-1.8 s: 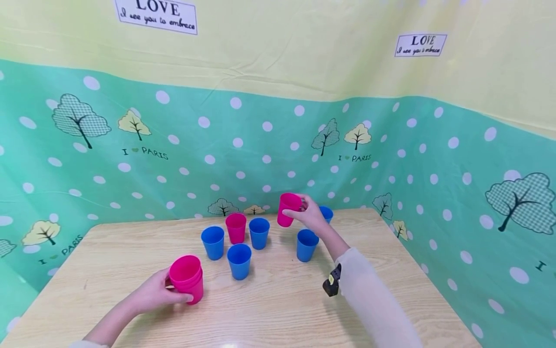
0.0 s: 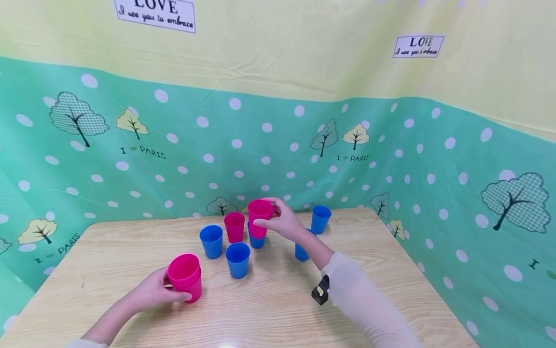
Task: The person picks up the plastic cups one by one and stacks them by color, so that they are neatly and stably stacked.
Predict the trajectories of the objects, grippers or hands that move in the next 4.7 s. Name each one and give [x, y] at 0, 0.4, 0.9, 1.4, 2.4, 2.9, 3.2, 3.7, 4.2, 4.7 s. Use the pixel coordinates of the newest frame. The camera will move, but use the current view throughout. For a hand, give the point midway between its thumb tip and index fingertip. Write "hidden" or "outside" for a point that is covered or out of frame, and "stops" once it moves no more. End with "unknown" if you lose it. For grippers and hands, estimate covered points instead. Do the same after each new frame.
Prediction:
pink plastic cup: [260, 217] [249, 221] [234, 226] [218, 231] [185, 245] [180, 253] [182, 259] [183, 261] [185, 266] [185, 269]
right hand: [255, 210] [243, 214] [228, 219] [211, 224] [175, 241] [172, 249] [173, 254] [174, 257] [177, 261] [177, 267]

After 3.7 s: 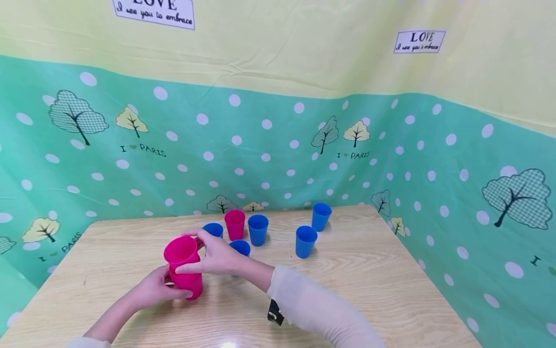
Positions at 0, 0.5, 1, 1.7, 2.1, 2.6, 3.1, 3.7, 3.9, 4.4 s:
right hand: [174, 254] [177, 259] [177, 264] [186, 250] [208, 228] [228, 217] stops

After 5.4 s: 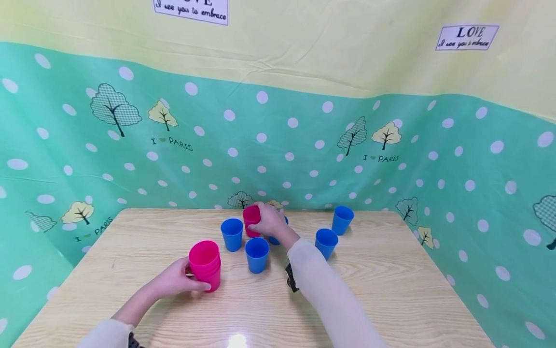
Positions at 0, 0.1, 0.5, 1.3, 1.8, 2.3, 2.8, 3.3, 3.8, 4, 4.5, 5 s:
pink plastic cup: [252, 219] [252, 219] [255, 209] [257, 207] [254, 204] [244, 205] [233, 211] [220, 218] [207, 228] [203, 233] [201, 245] [202, 249]
right hand: [248, 216] [248, 214] [250, 207] [253, 200] [250, 195] [239, 197] [227, 203] [213, 211] [200, 223] [195, 228] [192, 240] [192, 246]

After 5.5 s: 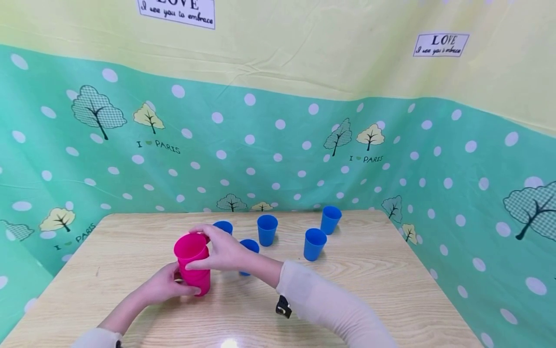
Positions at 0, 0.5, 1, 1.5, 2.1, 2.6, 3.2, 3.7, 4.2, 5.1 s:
right hand: [183, 251] [182, 253] [183, 253] [197, 238] [230, 223] [261, 217] [290, 216] [310, 224] [318, 233] [315, 244]

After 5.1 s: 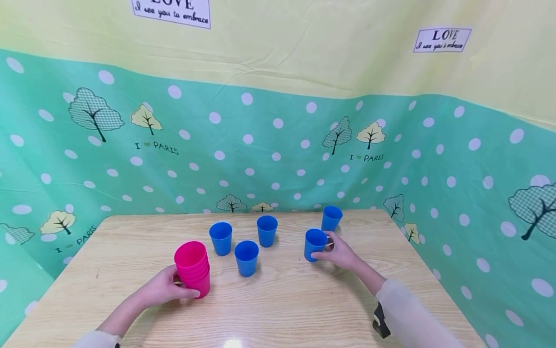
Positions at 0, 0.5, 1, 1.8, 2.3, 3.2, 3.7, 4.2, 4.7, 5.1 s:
blue plastic cup: [314, 246] [315, 245] [318, 246] [329, 249] [337, 255] [352, 257] stops
left hand: [192, 284] [192, 285] [192, 285] [192, 285] [192, 285] [192, 285] [192, 285] [188, 281] [178, 265] [178, 247]
right hand: [315, 244] [312, 245] [315, 246] [326, 250] [334, 256] [348, 261] stops

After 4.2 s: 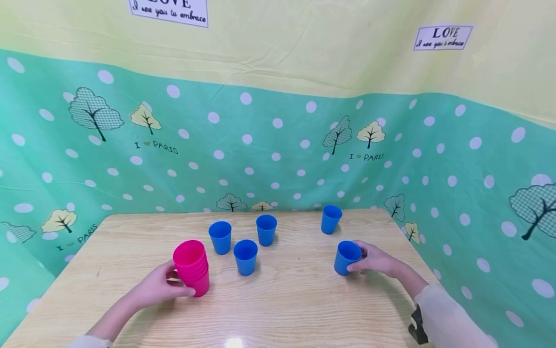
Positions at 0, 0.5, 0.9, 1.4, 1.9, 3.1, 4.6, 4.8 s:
left hand: [187, 280] [177, 263] [177, 246] [197, 228] [208, 217] [202, 216] [212, 233] [214, 232]

